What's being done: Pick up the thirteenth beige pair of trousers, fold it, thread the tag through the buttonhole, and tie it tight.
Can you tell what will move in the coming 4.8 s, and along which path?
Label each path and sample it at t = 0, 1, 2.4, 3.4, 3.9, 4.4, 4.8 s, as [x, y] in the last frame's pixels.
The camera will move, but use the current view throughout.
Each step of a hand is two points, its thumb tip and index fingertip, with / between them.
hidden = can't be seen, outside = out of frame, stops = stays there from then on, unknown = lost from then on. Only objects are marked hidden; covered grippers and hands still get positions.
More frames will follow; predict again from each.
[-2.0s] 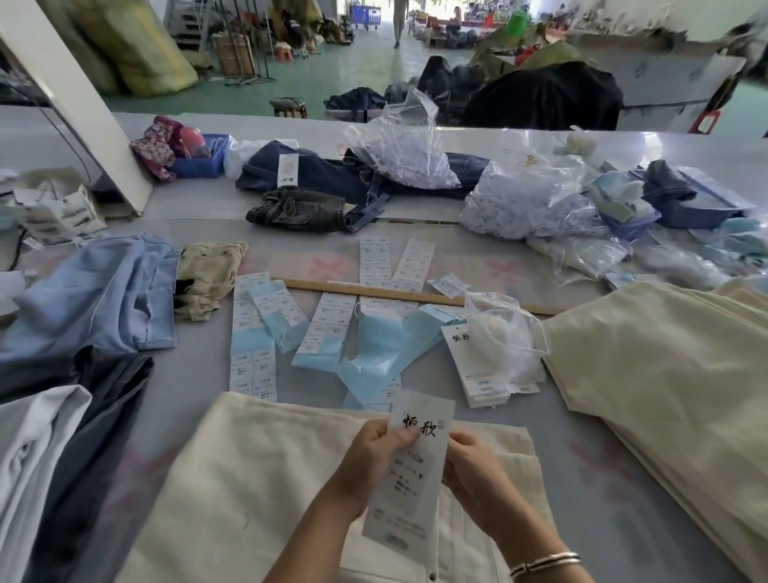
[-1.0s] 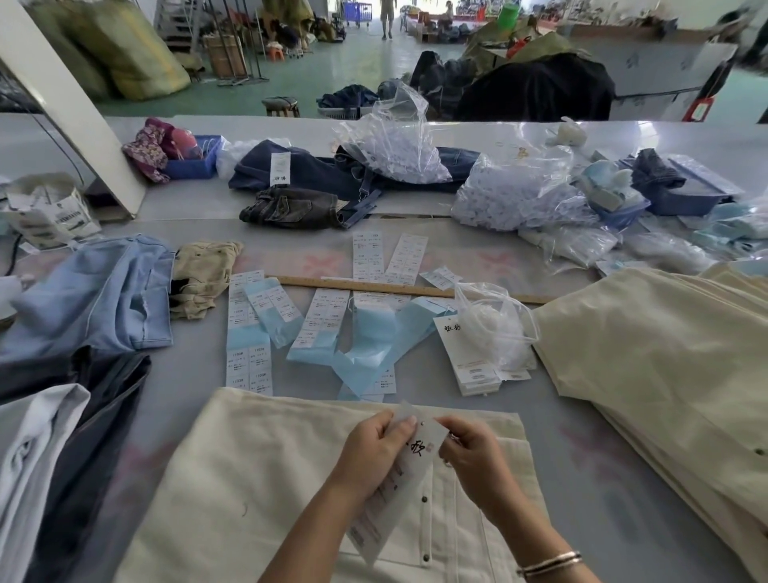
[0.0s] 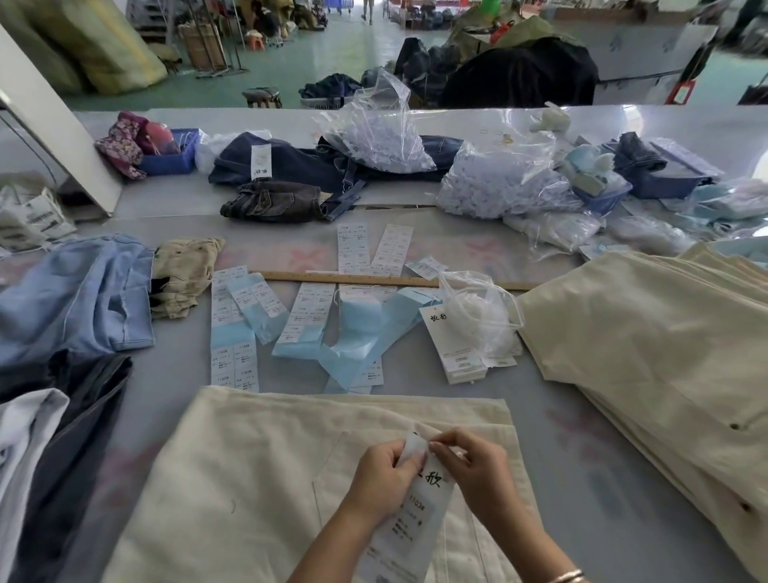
white paper hang tag: [410, 517] [460, 543] [508, 479] [502, 473] [500, 478] [497, 484] [499, 486]
left hand: [422, 447]/[427, 469] [461, 433]/[459, 432] [472, 426]/[478, 428] [470, 426]/[476, 428] [442, 414]/[451, 417] [452, 423]/[442, 413] [451, 421]/[437, 416]
right hand: [428, 448]/[426, 447] [468, 457]/[461, 467] [488, 421]/[502, 389] [470, 406]/[459, 409] [466, 406]/[464, 411] [455, 414]/[450, 416] [456, 415]/[450, 420]

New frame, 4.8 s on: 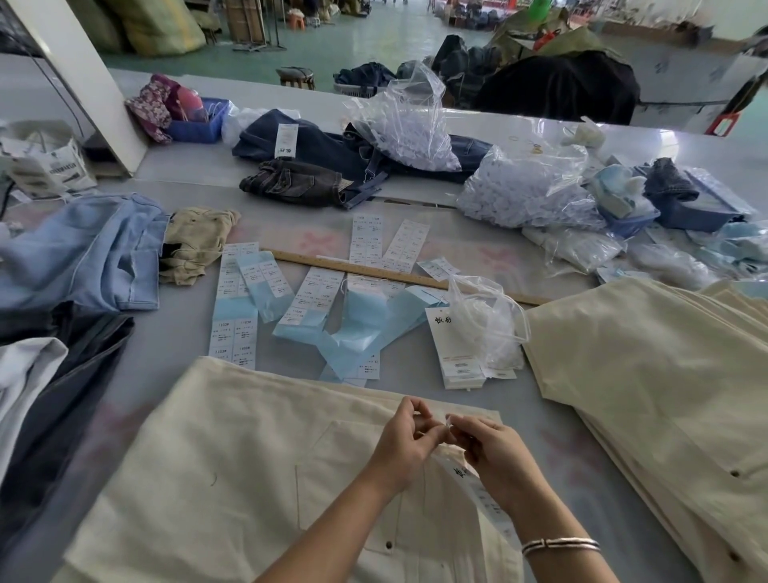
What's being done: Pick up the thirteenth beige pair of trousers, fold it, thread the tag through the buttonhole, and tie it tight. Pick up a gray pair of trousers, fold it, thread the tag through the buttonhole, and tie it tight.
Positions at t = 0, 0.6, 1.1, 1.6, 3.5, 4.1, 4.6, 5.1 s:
light gray trousers: [23, 387] [23, 387] [23, 387] [23, 387] outside hidden outside [315, 460]
left hand: [443, 426]/[429, 419] [441, 428]/[429, 420] [440, 426]/[427, 421] [441, 412]/[441, 402] outside/[1, 349] outside [71, 128]/[98, 148] [249, 429]/[232, 381]

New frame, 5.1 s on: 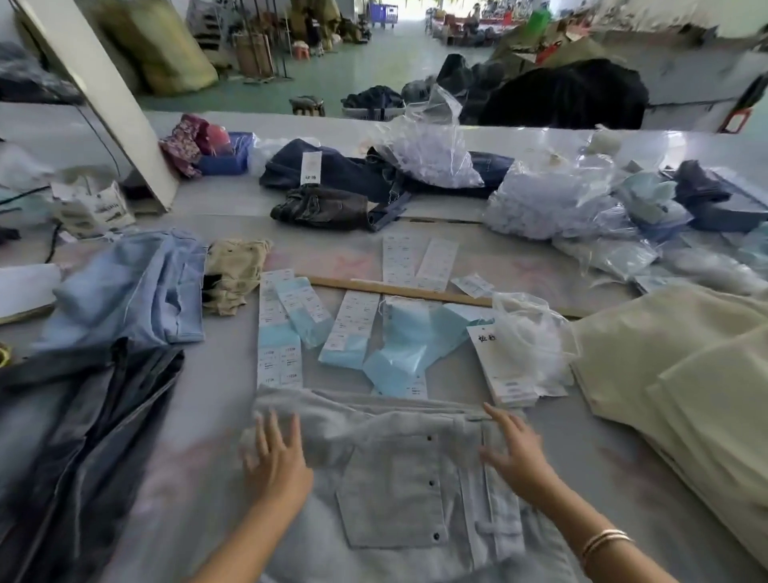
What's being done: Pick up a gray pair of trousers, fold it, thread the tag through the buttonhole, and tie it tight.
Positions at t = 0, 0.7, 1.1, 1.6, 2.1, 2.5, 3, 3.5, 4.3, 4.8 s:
light gray trousers: [390, 493] [363, 493] [370, 504] [363, 512] [354, 508] [346, 512] [341, 514] [338, 519] [363, 485] [363, 485]
left hand: [306, 460]/[286, 411] [472, 463]/[460, 448] [387, 431]/[408, 444] [403, 434]/[430, 447] [403, 447]/[412, 450] [413, 465]/[419, 468] [435, 454]/[431, 476] [409, 455]/[414, 446] [464, 522]/[433, 432] [463, 518]/[433, 435]
right hand: [474, 448]/[480, 405] [472, 504]/[469, 479] [495, 492]/[482, 479] [487, 449]/[474, 470] [477, 446]/[473, 468] [476, 453]/[478, 450] [440, 477]/[450, 483] [460, 466]/[455, 474] [548, 375]/[538, 374] [486, 364]/[497, 365]

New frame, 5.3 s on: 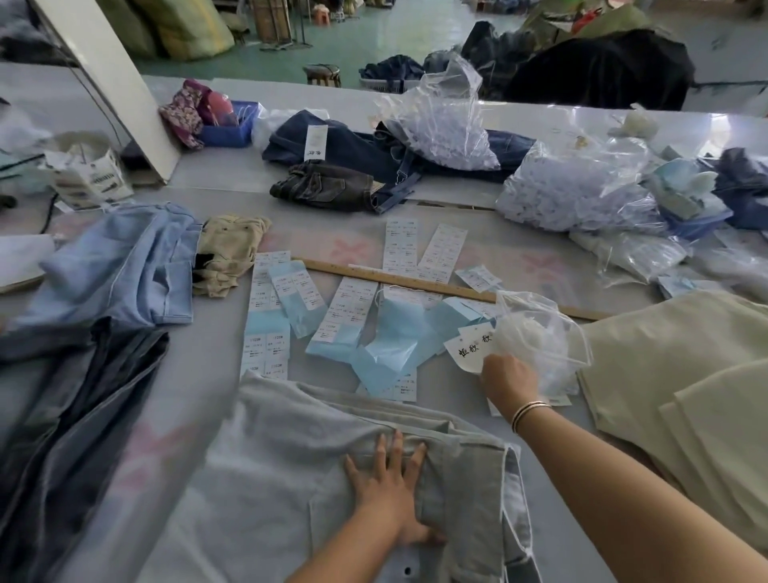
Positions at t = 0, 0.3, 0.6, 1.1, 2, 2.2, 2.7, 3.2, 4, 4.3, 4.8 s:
white paper hang tag: [476, 352] [505, 339] [345, 366] [317, 417] [329, 384] [357, 389] [384, 405] [403, 430] [456, 398] [474, 387] [470, 390]
small white size sticker: hidden hidden hidden hidden [356, 333] [356, 368] [383, 402] [401, 428] hidden hidden hidden
thin white tag string: hidden hidden hidden hidden hidden hidden hidden hidden hidden [564, 288] [558, 269]
left hand: [444, 534]/[419, 439] [456, 477]/[429, 444] [356, 342]/[370, 363] [325, 381]/[323, 350] [320, 344]/[350, 353] [341, 341]/[380, 349] [395, 374]/[409, 370] [411, 402]/[420, 405] [506, 361]/[497, 355] [522, 347]/[508, 353] [531, 340]/[523, 330]
right hand: [491, 369]/[492, 371] [504, 343]/[506, 366] [340, 402]/[349, 401] [325, 340]/[326, 332] [371, 351]/[372, 348] [372, 391]/[372, 386] [424, 440]/[411, 420] [529, 328]/[532, 332] [551, 291]/[543, 296] [561, 286]/[570, 287] [550, 255]/[552, 262]

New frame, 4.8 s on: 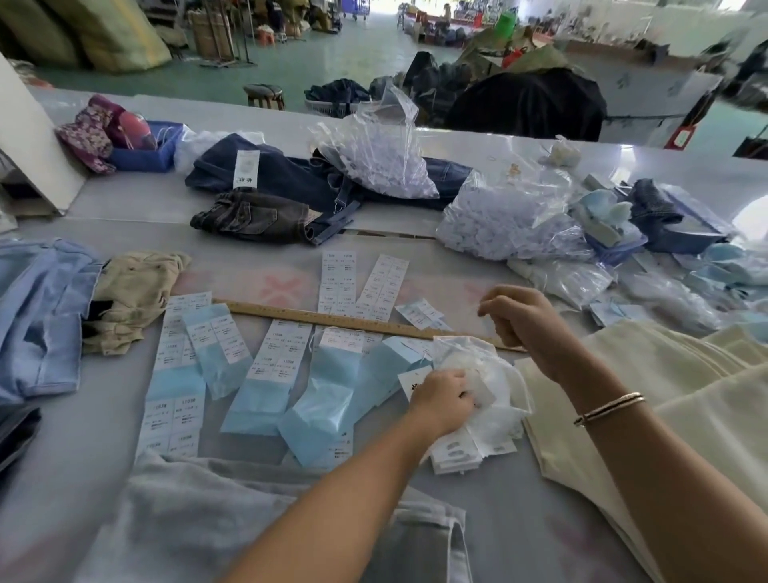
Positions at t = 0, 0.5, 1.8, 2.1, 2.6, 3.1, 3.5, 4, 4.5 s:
white paper hang tag: [403, 466] [394, 479] outside outside outside outside outside stops
small white size sticker: hidden [384, 465] outside outside outside outside outside outside outside
thin white tag string: [490, 322] [412, 445] hidden [421, 529] [405, 533] [388, 536] [386, 545] [390, 552] [386, 558]
left hand: [470, 390]/[463, 376] [368, 412]/[396, 404] [391, 533]/[399, 538] [370, 529]/[382, 548] [371, 527]/[375, 529] [373, 543]/[374, 541] [382, 558]/[366, 564] [379, 566]/[361, 563] [374, 558]/[360, 557]
right hand: [481, 305]/[482, 317] [408, 447]/[416, 474] [363, 527]/[345, 522] [410, 482]/[408, 486] [371, 544]/[359, 543] [390, 543]/[382, 518] [380, 554]/[381, 543] [383, 565]/[382, 538] [397, 574]/[365, 548]

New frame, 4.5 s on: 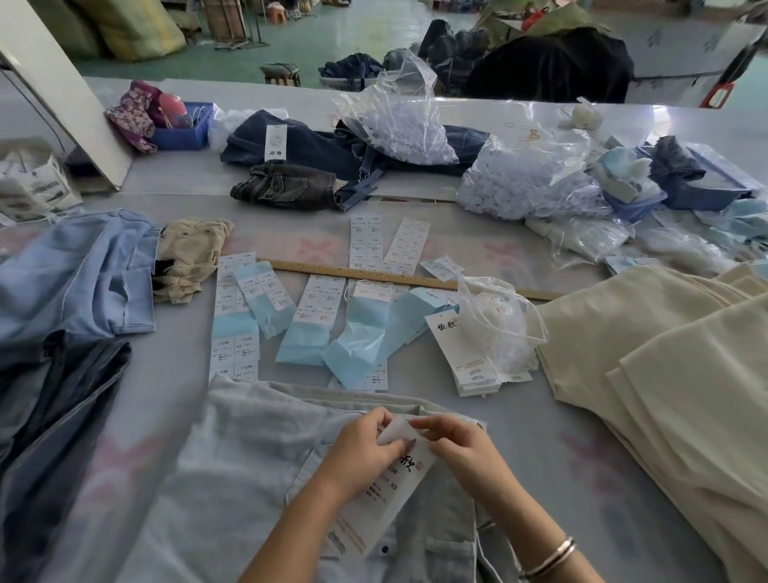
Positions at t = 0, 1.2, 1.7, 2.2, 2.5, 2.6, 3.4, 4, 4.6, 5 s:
white paper hang tag: [382, 490] [410, 509] [408, 510] [468, 510] [452, 515] [451, 516] [447, 521] [489, 476] [486, 481] [478, 493]
small white size sticker: [384, 488] [417, 503] [415, 503] [467, 503] [452, 515] [451, 514] [446, 521] [486, 469] [485, 476] [476, 484]
thin white tag string: [422, 435] [448, 448] [441, 447] [481, 427] [459, 436] [456, 435] [453, 445] [464, 407] stops
left hand: [413, 436]/[402, 435] [430, 450]/[435, 459] [430, 446]/[432, 458] [434, 460]/[439, 462] [447, 418]/[447, 408] [449, 416]/[446, 413] [445, 413]/[444, 415] [445, 426]/[458, 409] [450, 406]/[457, 403] [466, 408]/[465, 395]
right hand: [432, 448]/[406, 426] [451, 454]/[441, 445] [440, 453]/[440, 447] [491, 405]/[489, 414] [463, 432]/[451, 418] [460, 437]/[448, 425] [450, 421]/[443, 424] [468, 412]/[465, 389] [475, 400]/[467, 388] [468, 400]/[462, 393]

